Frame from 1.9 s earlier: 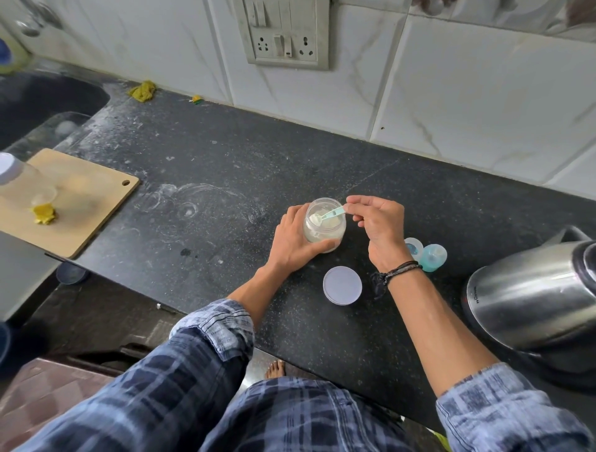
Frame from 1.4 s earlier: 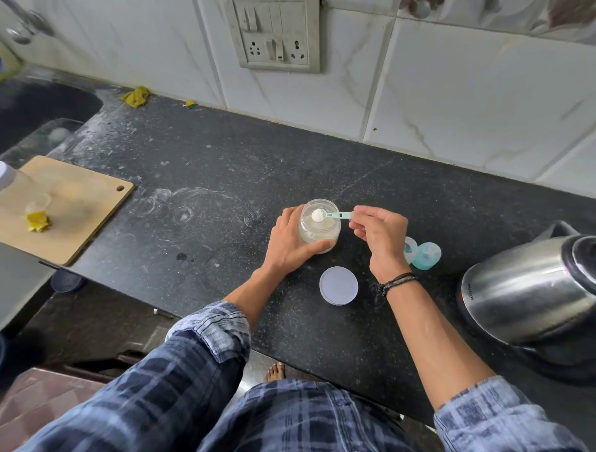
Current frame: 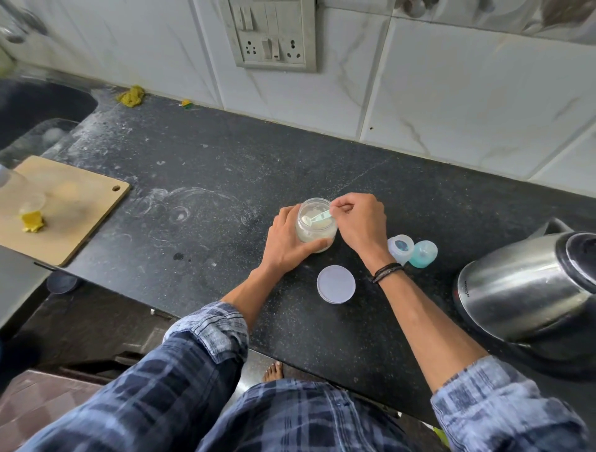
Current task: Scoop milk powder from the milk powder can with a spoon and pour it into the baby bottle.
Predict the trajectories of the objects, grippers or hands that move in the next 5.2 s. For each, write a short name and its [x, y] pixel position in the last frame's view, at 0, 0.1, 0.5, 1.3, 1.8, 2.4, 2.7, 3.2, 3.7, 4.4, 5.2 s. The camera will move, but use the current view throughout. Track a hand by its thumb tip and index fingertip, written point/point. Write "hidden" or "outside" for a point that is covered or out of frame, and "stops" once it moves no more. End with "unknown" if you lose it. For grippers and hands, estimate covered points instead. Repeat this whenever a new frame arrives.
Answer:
mint green measuring scoop: [319, 218] [315, 217] [310, 220] [321, 213] [331, 215] [331, 212] [329, 214] [328, 212] [330, 212] [332, 211] [325, 214]
right hand: [337, 207]/[331, 206] [332, 207]/[326, 206] [320, 210]/[318, 206] [344, 209]/[341, 204] [353, 223]/[351, 217] [353, 221]/[351, 216] [351, 224]/[349, 218] [350, 217]/[347, 214] [352, 218]/[349, 214] [352, 220]/[348, 215] [351, 207]/[344, 205]

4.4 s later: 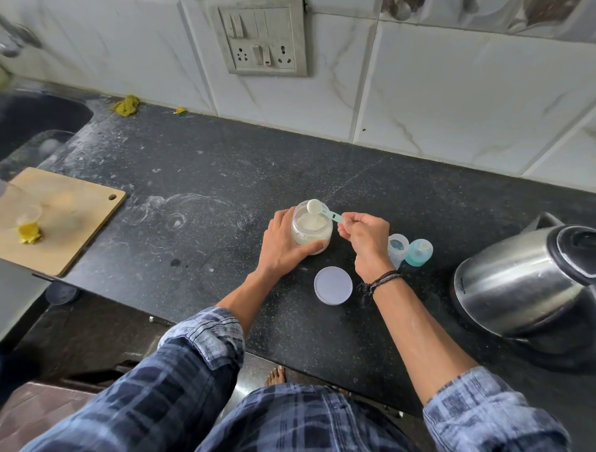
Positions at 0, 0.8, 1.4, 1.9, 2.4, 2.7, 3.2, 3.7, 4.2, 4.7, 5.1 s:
mint green measuring scoop: [327, 212] [320, 216] [304, 219] [306, 217] [300, 216] [303, 215] [322, 216] [329, 218] [388, 210] [422, 234] [422, 243]
left hand: [324, 240]/[305, 207] [325, 241]/[304, 209] [325, 241]/[303, 209] [325, 241]/[304, 208] [324, 240]/[303, 209] [325, 241]/[303, 208] [324, 240]/[303, 208] [325, 242]/[300, 206] [343, 238]/[327, 202] [402, 272]/[375, 221] [397, 268]/[380, 229]
right hand: [347, 221]/[343, 216] [345, 208]/[338, 206] [316, 206]/[310, 209] [319, 208]/[313, 207] [309, 206]/[302, 206] [315, 205]/[306, 203] [344, 213]/[339, 208] [351, 224]/[349, 216] [410, 220]/[410, 213] [441, 247]/[446, 237] [443, 256]/[442, 245]

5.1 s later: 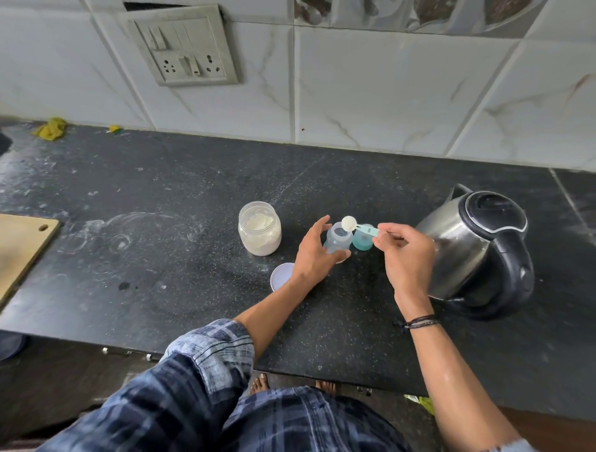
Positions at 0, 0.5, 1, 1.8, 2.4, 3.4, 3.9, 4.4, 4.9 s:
mint green measuring scoop: [360, 226] [357, 227] [352, 231] [351, 228] [360, 225] [356, 224] [348, 215] [271, 207] [260, 217]
left hand: [346, 254]/[326, 220] [350, 248]/[336, 223] [351, 249]/[337, 226] [350, 248]/[334, 226] [351, 246]/[334, 224] [348, 246]/[331, 223] [346, 254]/[330, 226] [333, 254]/[318, 233] [316, 262]/[308, 245]
right hand: [380, 236]/[377, 225] [378, 232]/[372, 226] [373, 244]/[364, 234] [375, 240]/[368, 232] [382, 232]/[379, 225] [376, 234]/[374, 228] [368, 226]/[370, 218] [287, 201]/[280, 198] [260, 211]/[254, 209]

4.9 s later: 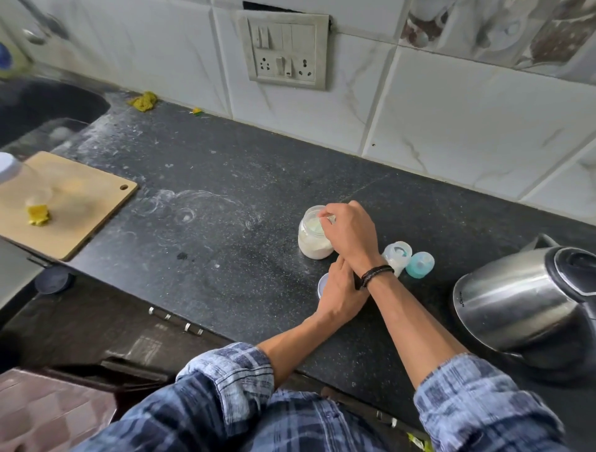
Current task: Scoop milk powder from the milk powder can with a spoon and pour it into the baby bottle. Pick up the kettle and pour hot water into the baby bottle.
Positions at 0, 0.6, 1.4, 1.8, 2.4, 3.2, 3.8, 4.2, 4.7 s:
steel electric kettle: [524, 303] [524, 303] [524, 303] [546, 304] [540, 302] [518, 298] [504, 286] [498, 281] [493, 279]
left hand: [370, 278]/[363, 259] [366, 293]/[361, 257] [477, 321]/[478, 284] [500, 318]/[504, 282] [463, 294]/[467, 263] [407, 270]/[387, 236] [419, 265]/[403, 233] [418, 266]/[403, 235] [412, 263]/[396, 234]
right hand: [327, 216]/[320, 212] [404, 237]/[399, 234] outside/[594, 314] outside [582, 315]/outside [574, 302]/outside [557, 280]/[567, 261] [545, 268]/[553, 249] [529, 264]/[534, 243]

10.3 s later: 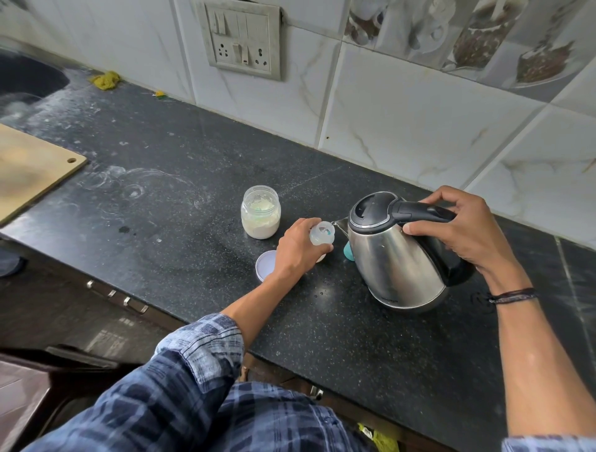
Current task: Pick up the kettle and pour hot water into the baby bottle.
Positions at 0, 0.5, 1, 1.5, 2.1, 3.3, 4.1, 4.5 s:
clear baby bottle: [321, 238] [321, 238] [321, 237] [321, 239] [321, 240] [331, 242] [342, 244] [343, 253]
steel electric kettle: [397, 252] [397, 251] [396, 251] [397, 251] [394, 251] [402, 252] [428, 269] [433, 278]
left hand: [333, 246]/[318, 221] [332, 246]/[318, 221] [331, 246]/[318, 222] [331, 247]/[319, 224] [332, 247]/[319, 223] [343, 246]/[329, 218] [353, 250]/[340, 221] [353, 258]/[342, 228]
right hand: [403, 230]/[416, 211] [403, 230]/[415, 210] [401, 229]/[414, 209] [403, 230]/[414, 209] [398, 229]/[410, 209] [413, 231]/[423, 212] [469, 260]/[487, 255] [475, 277]/[498, 278]

